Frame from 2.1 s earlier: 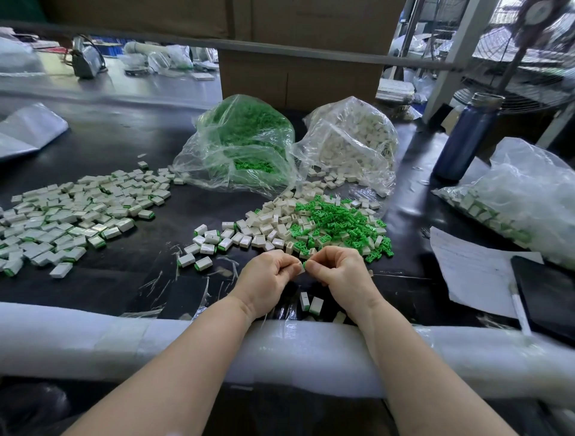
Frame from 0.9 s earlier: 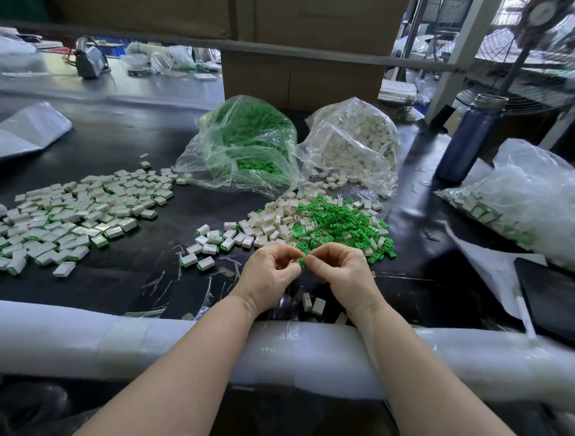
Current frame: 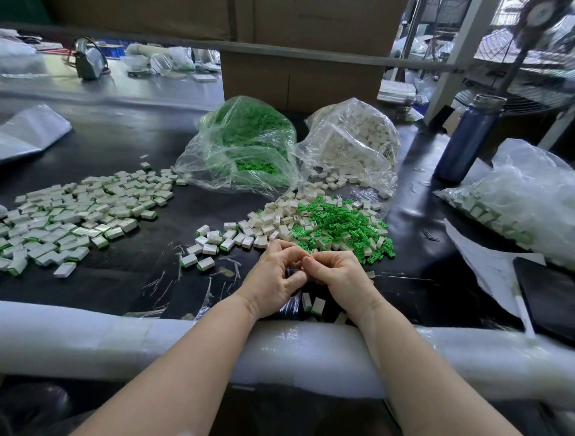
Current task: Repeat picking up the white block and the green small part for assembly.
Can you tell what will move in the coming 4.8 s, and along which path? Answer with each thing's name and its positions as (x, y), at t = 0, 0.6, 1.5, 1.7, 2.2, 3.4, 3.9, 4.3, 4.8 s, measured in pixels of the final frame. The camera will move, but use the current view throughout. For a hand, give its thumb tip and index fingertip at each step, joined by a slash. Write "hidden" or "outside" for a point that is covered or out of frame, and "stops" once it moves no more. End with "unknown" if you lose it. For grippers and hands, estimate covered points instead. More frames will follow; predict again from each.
white block with green insert: (306, 302) (306, 302) (306, 302) (306, 302) (306, 302) (306, 302) (306, 302) (305, 284) (299, 269)
white block with green insert: (318, 307) (318, 307) (318, 307) (318, 307) (318, 307) (318, 307) (318, 307) (316, 288) (312, 275)
left hand: (306, 274)/(316, 266) (311, 275)/(317, 268) (311, 276)/(316, 269) (303, 268)/(311, 264) (306, 261)/(308, 257) (245, 245)/(229, 232) (329, 292)/(320, 280) (325, 293)/(322, 278) (311, 273)/(314, 254)
right hand: (300, 260)/(293, 267) (302, 262)/(296, 268) (302, 260)/(296, 270) (298, 253)/(293, 265) (303, 260)/(305, 258) (332, 243)/(334, 252) (346, 260)/(338, 254) (339, 256)/(336, 254) (332, 250)/(329, 245)

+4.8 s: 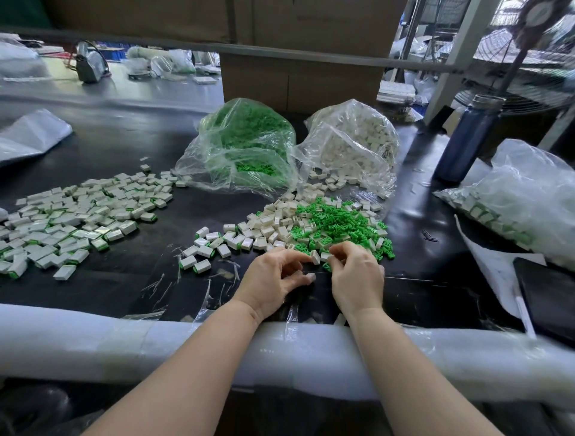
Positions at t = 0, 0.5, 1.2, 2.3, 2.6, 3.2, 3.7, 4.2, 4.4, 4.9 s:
white block with green insert: (298, 271) (293, 256) (300, 256) (307, 254) (304, 257) (305, 263) stops
left hand: (310, 275)/(313, 256) (293, 255)/(292, 248) (299, 258)/(301, 254) (303, 262)/(306, 256) (303, 263)/(304, 251) (308, 271)/(302, 261) stops
right hand: (331, 251)/(329, 246) (308, 258)/(305, 253) (300, 259)/(301, 256) (302, 256)/(306, 257) (302, 255)/(296, 251) (305, 259)/(295, 261) stops

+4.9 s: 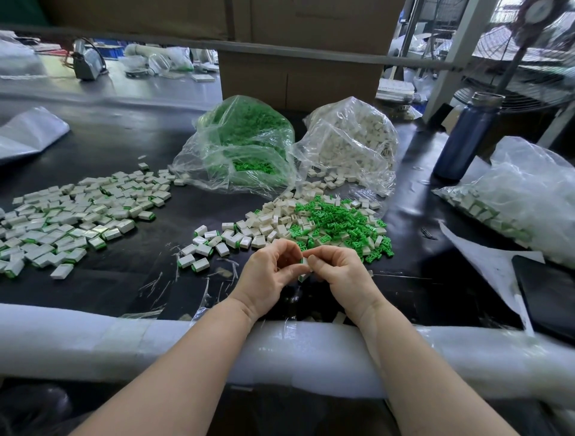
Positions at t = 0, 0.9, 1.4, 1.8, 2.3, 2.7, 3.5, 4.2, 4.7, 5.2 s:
left hand: (308, 268)/(304, 259) (304, 255)/(300, 255) (301, 256)/(301, 257) (310, 268)/(304, 255) (311, 266)/(303, 257) (311, 261)/(303, 255) (309, 261)/(305, 259) (295, 264)/(295, 268) (292, 261)/(291, 267) (296, 257)/(301, 256)
right hand: (304, 257)/(296, 258) (303, 253)/(296, 254) (307, 245)/(303, 266) (312, 241)/(306, 270) (310, 242)/(306, 272) (311, 242)/(308, 274) (313, 241)/(307, 266) (304, 248)/(308, 270) (294, 263)/(293, 257) (307, 244)/(302, 267)

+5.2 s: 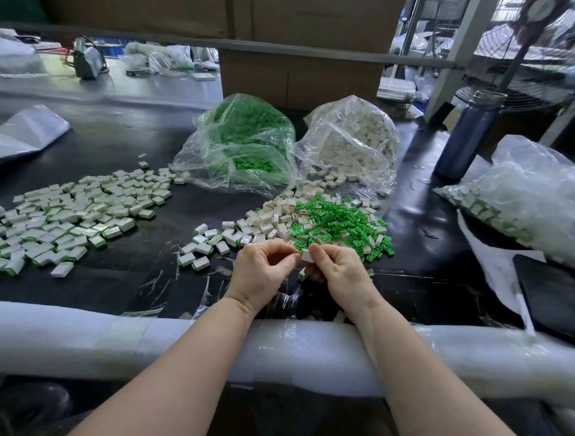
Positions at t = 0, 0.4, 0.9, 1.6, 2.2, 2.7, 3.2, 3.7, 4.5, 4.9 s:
left hand: (297, 256)/(302, 255) (298, 262)/(298, 264) (300, 256)/(300, 253) (313, 266)/(304, 255) (314, 263)/(305, 259) (314, 263)/(305, 259) (302, 257)/(300, 255) (310, 265)/(305, 253) stops
right hand: (307, 243)/(302, 265) (303, 251)/(301, 265) (316, 240)/(313, 263) (310, 243)/(305, 267) (309, 246)/(311, 270) (310, 243)/(307, 266) (303, 257)/(302, 249) (303, 256)/(301, 254) (308, 260)/(305, 256) (309, 259)/(305, 255)

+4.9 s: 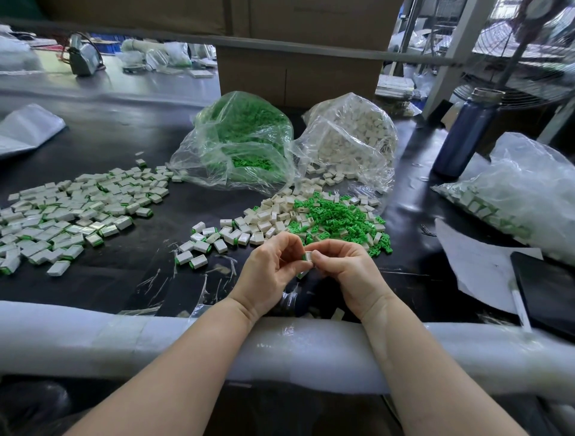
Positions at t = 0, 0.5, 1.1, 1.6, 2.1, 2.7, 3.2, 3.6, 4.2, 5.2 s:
white block with green insert: (307, 256) (307, 255) (306, 257) (307, 259) (300, 261) (278, 243) hidden hidden hidden hidden
left hand: (310, 263)/(306, 255) (310, 262)/(307, 253) (310, 263)/(304, 254) (310, 266)/(303, 258) (295, 257)/(294, 250) (280, 242)/(278, 237) (238, 243)/(226, 240) (263, 244)/(262, 233) (285, 253)/(286, 250) (307, 275)/(312, 272)
right hand: (307, 257)/(303, 252) (306, 256)/(303, 253) (306, 256)/(303, 252) (305, 257)/(302, 253) (300, 259)/(298, 254) (302, 249)/(303, 248) (329, 243)/(328, 246) (334, 246)/(329, 246) (326, 248)/(323, 244) (322, 249)/(316, 250)

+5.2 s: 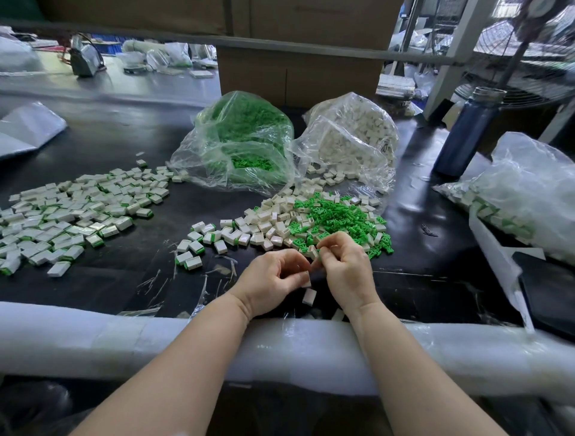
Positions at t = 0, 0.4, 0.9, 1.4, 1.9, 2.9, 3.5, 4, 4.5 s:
small white block: hidden (301, 267) (295, 256) stops
small green plastic part: hidden (310, 250) (306, 252) (305, 254) (302, 256) (301, 257) (301, 260) (300, 256) hidden
left hand: (308, 275)/(312, 272) (304, 268)/(306, 260) (296, 256)/(295, 249) (298, 260)/(303, 254) (297, 257)/(301, 254) (295, 257)/(301, 254) (295, 260)/(302, 258) (294, 258)/(300, 255) (293, 257)/(299, 254)
right hand: (322, 250)/(316, 250) (314, 248)/(307, 246) (309, 249)/(305, 246) (306, 251)/(306, 250) (302, 256)/(304, 256) (301, 255)/(301, 256) (301, 259)/(303, 260) (302, 256)/(301, 257) (368, 237)/(368, 233)

